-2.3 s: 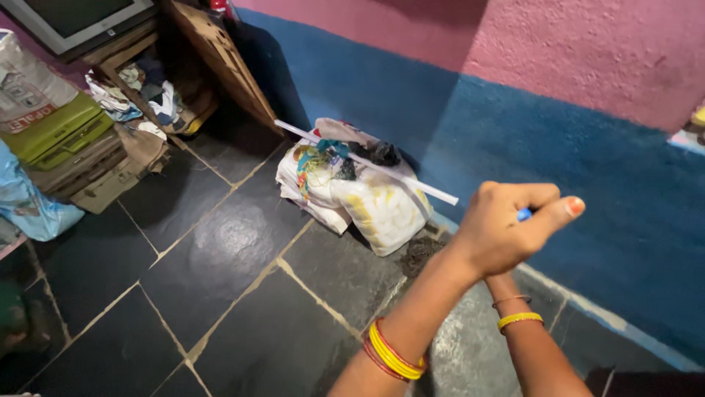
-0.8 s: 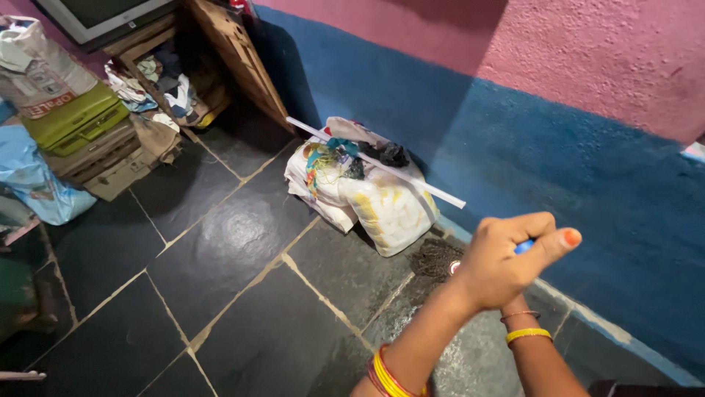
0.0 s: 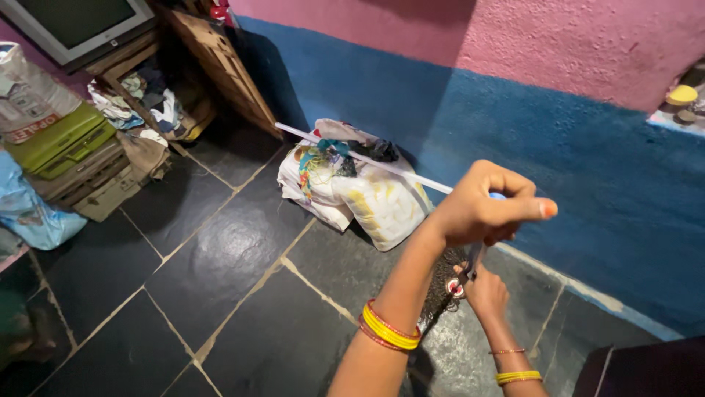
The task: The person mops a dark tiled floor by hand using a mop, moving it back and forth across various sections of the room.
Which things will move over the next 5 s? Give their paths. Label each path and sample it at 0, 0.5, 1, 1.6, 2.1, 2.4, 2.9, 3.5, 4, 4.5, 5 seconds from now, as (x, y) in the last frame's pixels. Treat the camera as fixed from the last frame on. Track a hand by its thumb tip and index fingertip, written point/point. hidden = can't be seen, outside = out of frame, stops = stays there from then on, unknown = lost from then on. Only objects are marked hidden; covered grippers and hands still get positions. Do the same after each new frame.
string mop with blue-capped handle: (471, 262) (475, 223) (467, 224) (467, 275) (452, 285) (453, 279) (487, 286) (471, 307) (446, 330) (434, 333) (458, 342)
left hand: (553, 207)/(502, 224) (520, 210)/(494, 244) (504, 204)/(490, 234) (544, 223)/(496, 232) (510, 250)/(471, 264) (508, 226)/(476, 246) (558, 230)/(524, 255) (527, 285)/(485, 293) (489, 334)/(441, 333) (453, 291)/(430, 328) (510, 303)/(476, 342)
right hand: (456, 268)/(470, 264) (453, 270)/(466, 265) (450, 268)/(454, 267) (446, 282)/(454, 284) (436, 287)/(446, 289) (439, 289)/(451, 289) (468, 288)/(479, 287) (453, 298)/(465, 302) (440, 314)/(449, 322) (431, 315)/(442, 319) (440, 323)/(453, 322)

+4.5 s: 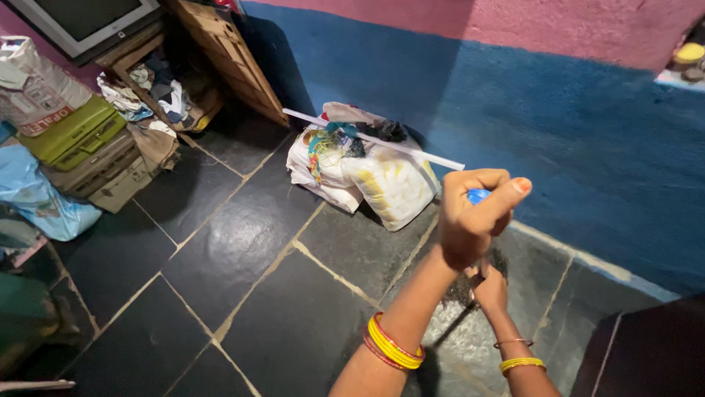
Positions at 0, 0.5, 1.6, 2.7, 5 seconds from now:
string mop with blue-capped handle: (480, 268) (504, 273) (487, 287) (461, 257) (413, 289)
left hand: (521, 181)/(499, 222) (576, 182)/(544, 227) (555, 312)/(508, 326) (520, 258)/(494, 288) (458, 328)/(417, 337)
right hand: (467, 268)/(477, 272) (477, 274)/(489, 273) (500, 267)/(495, 284) (442, 285)/(447, 269) (421, 298)/(422, 295)

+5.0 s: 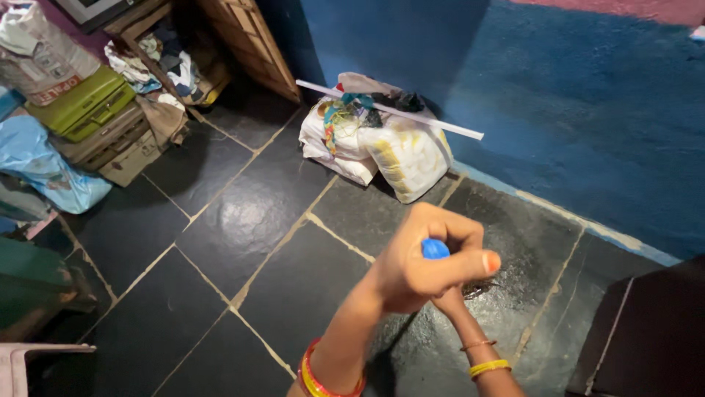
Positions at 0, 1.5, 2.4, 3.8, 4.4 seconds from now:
string mop with blue-capped handle: (435, 250) (500, 294) (513, 345) (442, 244) (430, 297)
left hand: (496, 266)/(453, 277) (556, 216)/(545, 241) outside (459, 268)/(448, 278) outside/(464, 394)
right hand: (438, 267)/(439, 265) (473, 311)/(487, 314) (431, 328)/(443, 323) (411, 313)/(414, 302) (414, 332)/(428, 325)

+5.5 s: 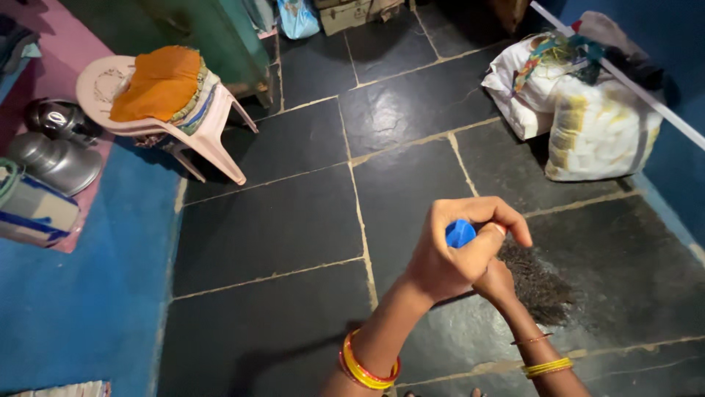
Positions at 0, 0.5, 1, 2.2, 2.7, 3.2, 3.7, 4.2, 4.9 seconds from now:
string mop with blue-capped handle: (460, 235) (394, 257) hidden (390, 301) (438, 208) (421, 256) (347, 328) (346, 340) (353, 287)
left hand: (496, 233)/(521, 244) (389, 250)/(408, 260) (356, 218)/(345, 211) (349, 175)/(353, 162) (461, 208)/(457, 239) (441, 279)/(418, 332) (426, 385)/outside (355, 291)/(359, 321) (338, 343)/(315, 374)
right hand: (460, 260)/(464, 251) (378, 272)/(379, 261) (357, 280)/(359, 273) (391, 289)/(391, 288) (405, 290)/(401, 287) (400, 294)/(394, 291) (383, 319)/(375, 314) (384, 325)/(373, 321) (360, 325)/(355, 318)

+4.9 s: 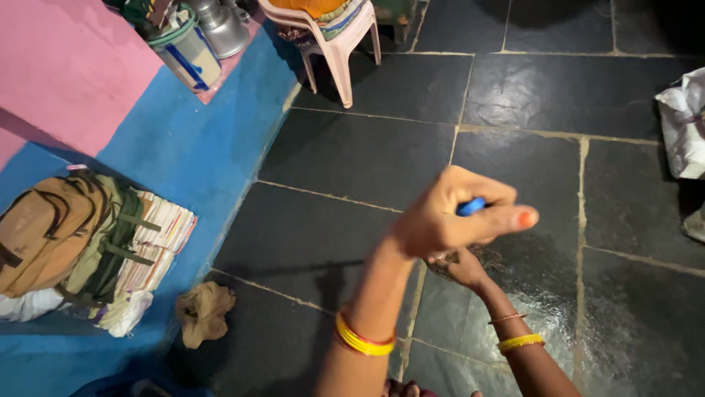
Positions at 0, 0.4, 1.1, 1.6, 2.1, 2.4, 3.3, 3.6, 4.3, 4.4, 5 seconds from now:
string mop with blue-capped handle: (470, 208) (435, 247) (535, 170) (471, 253) (491, 187) (515, 270) (616, 245) (572, 311) (544, 286) (543, 287) (578, 295)
left hand: (523, 207)/(471, 233) (545, 157)/(513, 209) (591, 198)/(533, 221) (586, 150)/(558, 209) (535, 153)/(513, 196) (541, 183)/(520, 215) outside/(666, 286) (703, 356)/(641, 311) outside outside outside
right hand: (437, 256)/(433, 250) (421, 248)/(428, 234) (444, 254)/(448, 246) (447, 283)/(448, 277) (463, 268)/(465, 262) (494, 276)/(506, 279) (541, 285)/(549, 280) (538, 297)/(548, 300) (538, 291)/(547, 286) (539, 286)/(547, 281) (532, 298)/(545, 304)

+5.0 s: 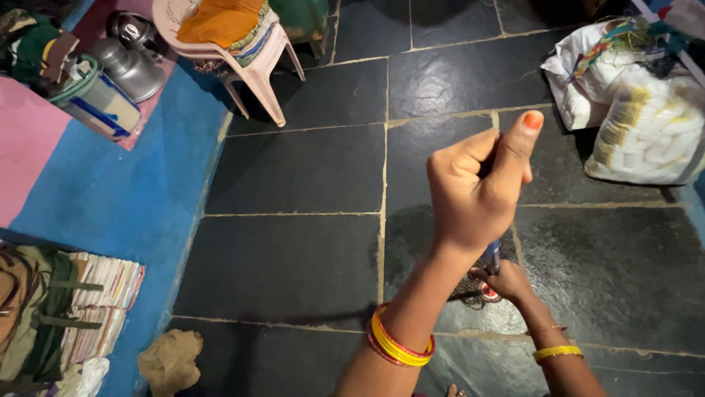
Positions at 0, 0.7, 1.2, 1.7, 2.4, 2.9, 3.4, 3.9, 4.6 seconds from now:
string mop with blue-capped handle: (491, 257) (544, 203) (487, 231) (472, 249) (390, 280) (420, 281) (523, 287) (548, 225) (554, 241)
left hand: (532, 121)/(522, 186) (604, 178)/(589, 215) (535, 227)/(477, 258) (473, 264)/(432, 285) (397, 191)/(372, 221) (415, 200)/(378, 234) (567, 305)/(505, 317) (615, 234)/(567, 254) outside
right hand: (474, 273)/(488, 275) (497, 290)/(499, 281) (477, 283)/(481, 272) (398, 285)/(399, 271) (389, 304)/(393, 298) (420, 264)/(428, 263) (459, 229)/(464, 225) (518, 230)/(523, 225) (559, 226)/(568, 233)

